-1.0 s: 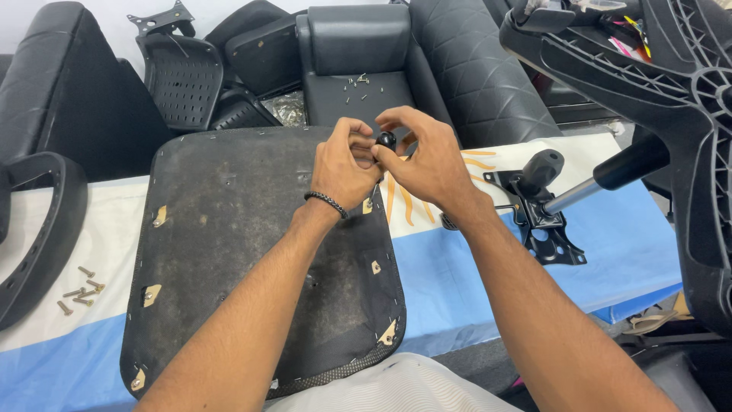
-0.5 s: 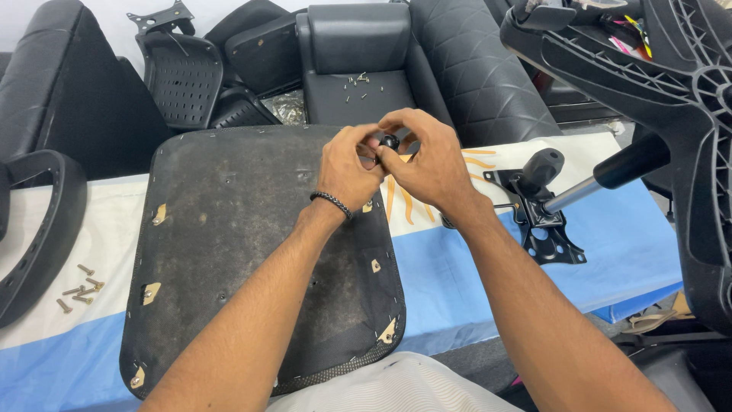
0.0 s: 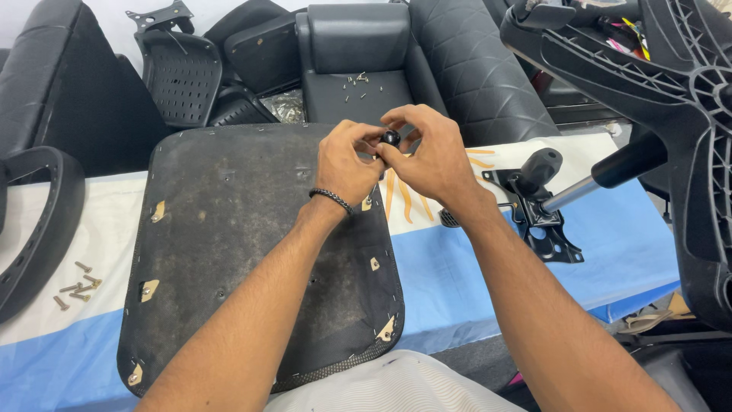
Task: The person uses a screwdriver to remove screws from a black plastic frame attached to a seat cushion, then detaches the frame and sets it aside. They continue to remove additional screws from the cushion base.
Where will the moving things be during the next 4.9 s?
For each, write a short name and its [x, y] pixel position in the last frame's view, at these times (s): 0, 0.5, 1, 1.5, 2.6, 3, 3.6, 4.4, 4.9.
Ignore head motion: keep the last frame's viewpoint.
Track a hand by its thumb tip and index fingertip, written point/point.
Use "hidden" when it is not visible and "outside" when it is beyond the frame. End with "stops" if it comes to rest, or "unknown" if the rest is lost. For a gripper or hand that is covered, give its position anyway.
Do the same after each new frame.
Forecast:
left hand: [391, 154]/[386, 129] [389, 154]/[385, 133] [391, 156]/[385, 135] [393, 161]/[377, 131] [391, 161]/[376, 127] [394, 154]/[386, 131] [388, 156]/[380, 131] [387, 152]/[382, 132] [378, 151]/[368, 125]

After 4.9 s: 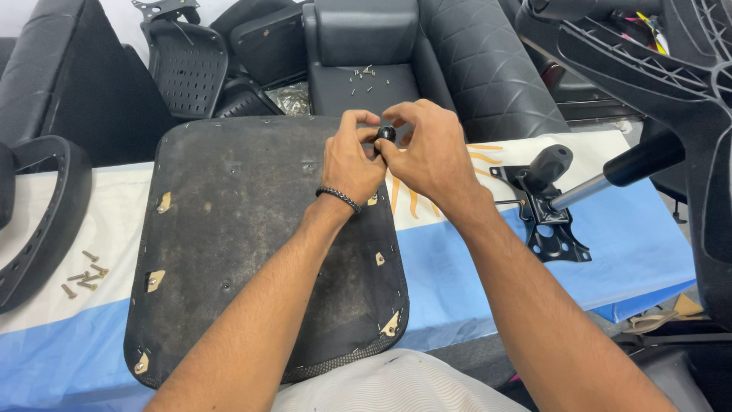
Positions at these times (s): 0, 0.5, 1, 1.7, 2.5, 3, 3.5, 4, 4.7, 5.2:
left hand: [384, 144]/[374, 119] [388, 146]/[389, 122] [393, 145]/[392, 122] [392, 148]/[389, 123] [386, 152]/[386, 124] [388, 153]/[384, 124] [391, 147]/[382, 123] [392, 146]/[386, 123] [396, 154]/[378, 127] [394, 151]/[382, 131]
right hand: [376, 145]/[387, 119] [383, 139]/[389, 122] [382, 137]/[388, 125] [388, 138]/[396, 127] [379, 141]/[388, 126] [384, 140]/[387, 126] [386, 137]/[390, 126] [386, 137]/[392, 124] [381, 140]/[393, 128] [389, 145]/[399, 136]

